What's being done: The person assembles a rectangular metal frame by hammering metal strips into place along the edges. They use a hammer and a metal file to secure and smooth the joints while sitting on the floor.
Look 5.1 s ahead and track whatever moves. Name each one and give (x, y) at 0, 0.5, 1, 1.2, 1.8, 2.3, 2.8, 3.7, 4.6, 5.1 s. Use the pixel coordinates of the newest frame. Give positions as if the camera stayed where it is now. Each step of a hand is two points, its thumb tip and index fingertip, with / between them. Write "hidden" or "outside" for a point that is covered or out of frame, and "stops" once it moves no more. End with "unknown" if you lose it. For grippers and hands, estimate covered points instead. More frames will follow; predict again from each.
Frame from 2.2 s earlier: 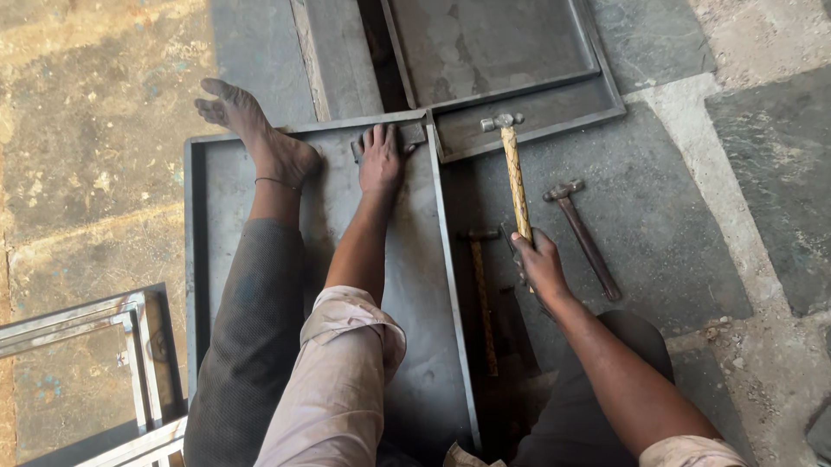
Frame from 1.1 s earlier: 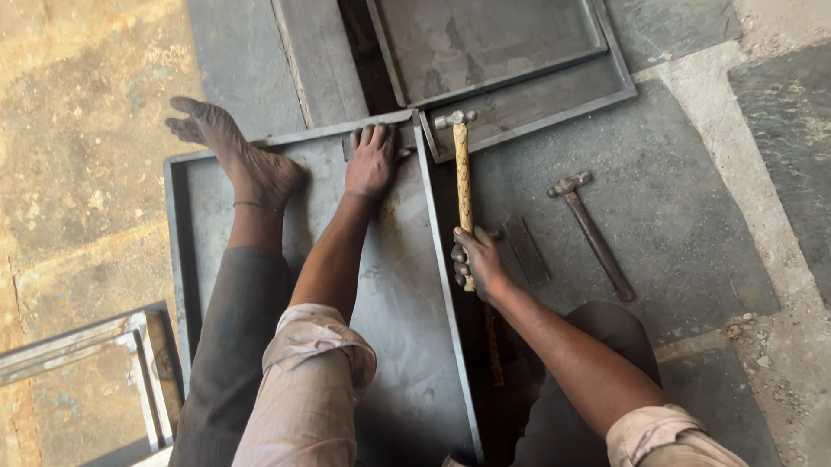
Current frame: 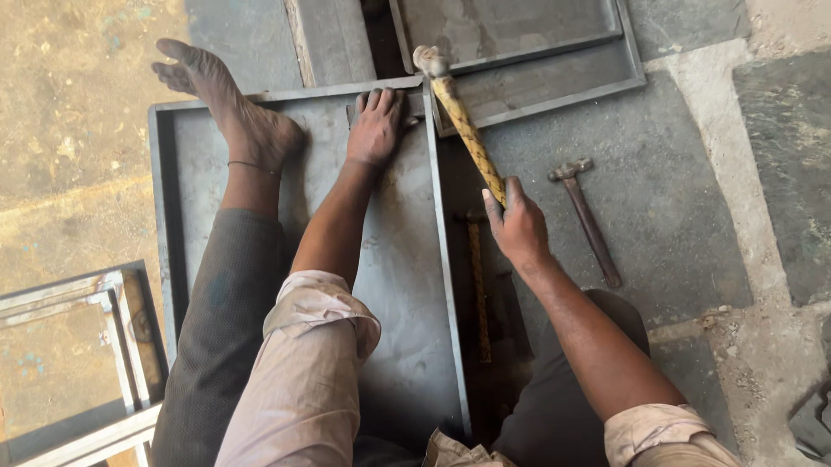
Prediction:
slim yellow-handled hammer: (470, 136) (458, 142) (452, 105) (465, 103) (509, 128) (557, 97) (505, 169) (536, 327) stops
large yellow-handled ball-peen hammer: (478, 285) (478, 285) (478, 285) (478, 285) (478, 285) (478, 285) (478, 285) (478, 285) (497, 234) (461, 207)
thick steel block: (386, 108) (378, 133) (379, 108) (386, 115) (396, 119) (420, 95) (400, 128) (418, 231) (364, 271) (381, 304)
left hand: (404, 131)/(400, 106) (403, 129)/(400, 102) (412, 133)/(399, 107) (414, 131)/(399, 103) (412, 128)/(399, 100) (416, 130)/(403, 104) (409, 123)/(393, 101) (403, 216)/(391, 196) (373, 264)/(350, 248) (399, 271)/(379, 250)
right hand: (485, 203)/(503, 194) (491, 193)/(510, 190) (485, 183)/(503, 172) (482, 178)/(500, 176) (479, 193)/(485, 203) (472, 179)/(475, 196) (473, 206)/(477, 212) (490, 247)/(511, 217) (485, 255)/(504, 229) (456, 218)/(458, 183)

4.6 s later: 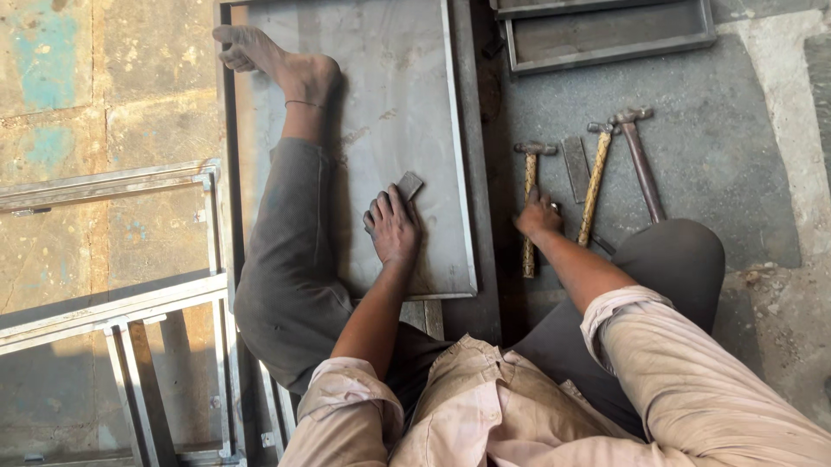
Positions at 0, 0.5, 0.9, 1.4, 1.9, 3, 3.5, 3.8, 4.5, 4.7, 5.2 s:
large yellow-handled ball-peen hammer: (530, 208) (492, 176) (335, 325) (286, 287) (321, 213) (387, 290) (358, 244) (344, 282) (372, 323) (358, 320) (422, 337)
large rectangular sheet-metal tray: (351, 143) (351, 143) (351, 143) (351, 143) (351, 143) (348, 160) (354, 153) (368, 173) (367, 150) (359, 145) (371, 151)
thick steel block: (401, 195) (412, 221) (384, 270) (371, 266) (346, 276) (304, 275) (304, 275) (304, 275) (304, 275) (304, 275) hidden
left hand: (409, 215)/(390, 198) (431, 225)/(416, 203) (433, 242)/(433, 217) (430, 245)/(436, 221) (435, 256)/(444, 236) (427, 242)/(430, 238) (411, 210)/(384, 201) (406, 230)/(388, 218) (428, 266)/(410, 249) (428, 274)/(404, 258) (466, 293)/(451, 279)
right hand: (515, 229)/(538, 206) (491, 183)/(498, 150) (382, 275)/(383, 270) (365, 245)/(364, 232) (388, 188)/(390, 188) (443, 234)/(453, 210) (452, 247)/(471, 214) (467, 244)/(482, 216) (479, 214)/(483, 206) (489, 216)/(480, 217) (504, 211)/(480, 204)

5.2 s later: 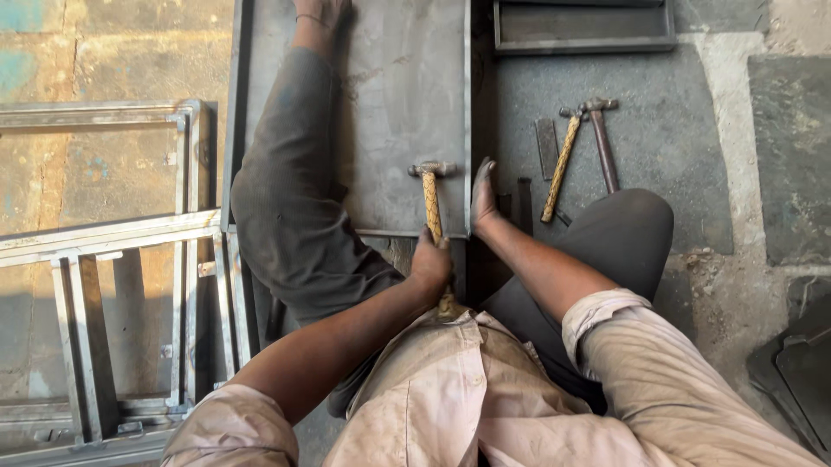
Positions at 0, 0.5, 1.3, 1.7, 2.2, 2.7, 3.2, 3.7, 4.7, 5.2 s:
large yellow-handled ball-peen hammer: (435, 227) (400, 223) (436, 121) (389, 154) (481, 158) (481, 142) (490, 192) (475, 111) (408, 104) (413, 100)
large rectangular sheet-metal tray: (355, 91) (347, 89) (353, 89) (336, 89) stops
thick steel block: hidden hidden hidden hidden hidden (349, 143) (352, 141) (418, 184) (438, 220) (451, 221)
left hand: (446, 234)/(431, 222) (412, 234)/(400, 224) (446, 119)/(428, 104) (405, 152)/(393, 141) (391, 136)/(383, 128) (355, 156)/(324, 157) (374, 163)/(340, 158) (463, 211)/(472, 213) (504, 221)/(499, 228) (518, 229)/(522, 237)
right hand: (487, 161)/(462, 155) (490, 151)/(470, 146) (444, 172)/(458, 157) (428, 167)/(458, 137) (466, 137)/(472, 140) (462, 157)/(465, 149) (458, 195)/(460, 192) (475, 128)/(476, 111) (386, 137)/(363, 132) (380, 136)/(351, 138)

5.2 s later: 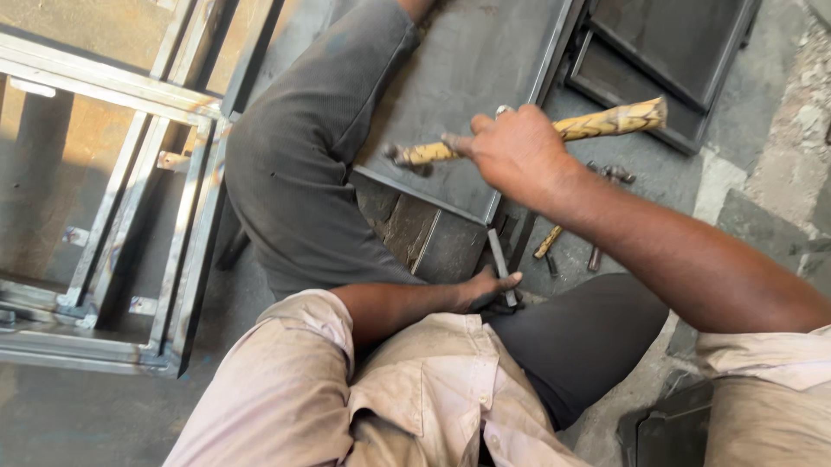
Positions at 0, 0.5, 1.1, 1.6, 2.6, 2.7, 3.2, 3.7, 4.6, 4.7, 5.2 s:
large yellow-handled ball-peen hammer: (519, 136) (536, 176) (540, 236) (504, 234) (474, 223) (474, 223) (474, 223) (474, 223) (488, 216) (491, 212) (537, 216)
large rectangular sheet-metal tray: (415, 71) (415, 71) (415, 71) (428, 82) (411, 33) (406, 48) (401, 37) (426, 39) stops
thick steel block: (501, 266) (493, 262) (495, 251) (464, 222) (398, 202) (400, 205) (400, 195) (445, 161) (471, 184) (479, 194) (507, 227)
flat metal file: (575, 200) (575, 200) (575, 200) (575, 200) (566, 187) (564, 170) (507, 172) (519, 177) stops
small wide-bladed chisel: (493, 242) (493, 242) (493, 242) (493, 242) (493, 242) (493, 242) (493, 242) (494, 234) (489, 228) (492, 224) (520, 231)
left hand: (517, 279)/(510, 285) (507, 272)/(498, 276) (505, 276)/(480, 253) (484, 232)/(467, 219) (417, 235)/(397, 221) (418, 236)/(397, 220) (421, 221)/(397, 199) (466, 157)/(446, 161) (489, 184)/(475, 181) (493, 201)/(481, 196) (505, 252)/(516, 206)
right hand: (469, 155)/(433, 142) (499, 191)/(482, 178) (529, 211)/(523, 209) (511, 211)/(499, 222) (525, 193)/(540, 198) (526, 177)/(532, 180) (474, 196)/(478, 187) (485, 234)/(510, 229) (476, 235)/(490, 221) (480, 237)/(491, 222) (515, 243)/(521, 227)

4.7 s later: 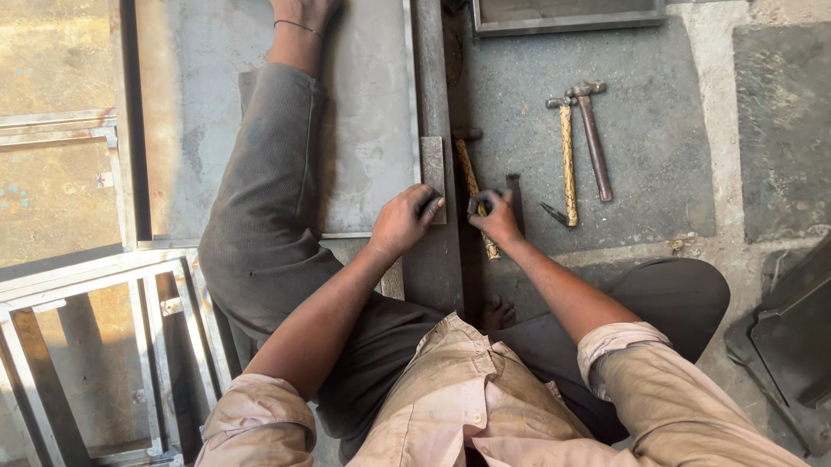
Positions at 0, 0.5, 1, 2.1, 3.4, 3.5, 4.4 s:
large yellow-handled ball-peen hammer: (474, 192) (508, 191) (493, 176) (747, 295) (596, 221) (607, 202) (497, 185)
thick steel block: (425, 204) (473, 222) (459, 200) hidden (427, 144) (427, 147) (427, 177)
small wide-bladed chisel: (479, 205) (495, 215) (479, 192) (502, 215) stops
left hand: (441, 205)/(430, 203) (480, 249)/(475, 195) (462, 211)/(464, 191) (495, 164)/(490, 156) (441, 170)/(435, 136) (438, 165)/(435, 139) (424, 151)/(436, 161)
right hand: (473, 222)/(479, 201) (494, 230)/(499, 206) (484, 234)/(479, 191) (719, 246)/(691, 242) (539, 241)/(544, 244) (554, 240)/(563, 239) (511, 235)/(529, 201)

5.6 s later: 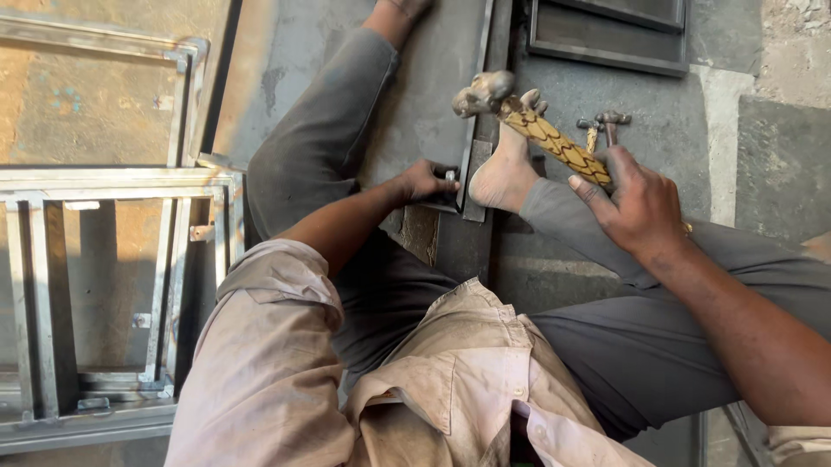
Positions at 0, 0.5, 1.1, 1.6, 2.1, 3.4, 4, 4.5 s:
large yellow-handled ball-peen hammer: (561, 149) (743, 146) (585, 181) outside outside (545, 12) (504, 146) (509, 176)
thick steel block: (448, 175) (439, 256) (474, 59) outside outside (452, 84) (429, 147) (426, 177)
left hand: (458, 185)/(456, 186) (446, 261)/(432, 255) (477, 65)/(465, 68) (473, 0)/(466, 2) outside (452, 99)/(445, 102) (441, 142)/(434, 140) (435, 207)/(421, 200)
right hand: (572, 186)/(595, 167) (689, 182)/(698, 190) (514, 183)/(511, 180) (578, 70)/(595, 71) outside (553, 102)/(579, 87) (535, 167)/(554, 149) (538, 212)/(549, 199)

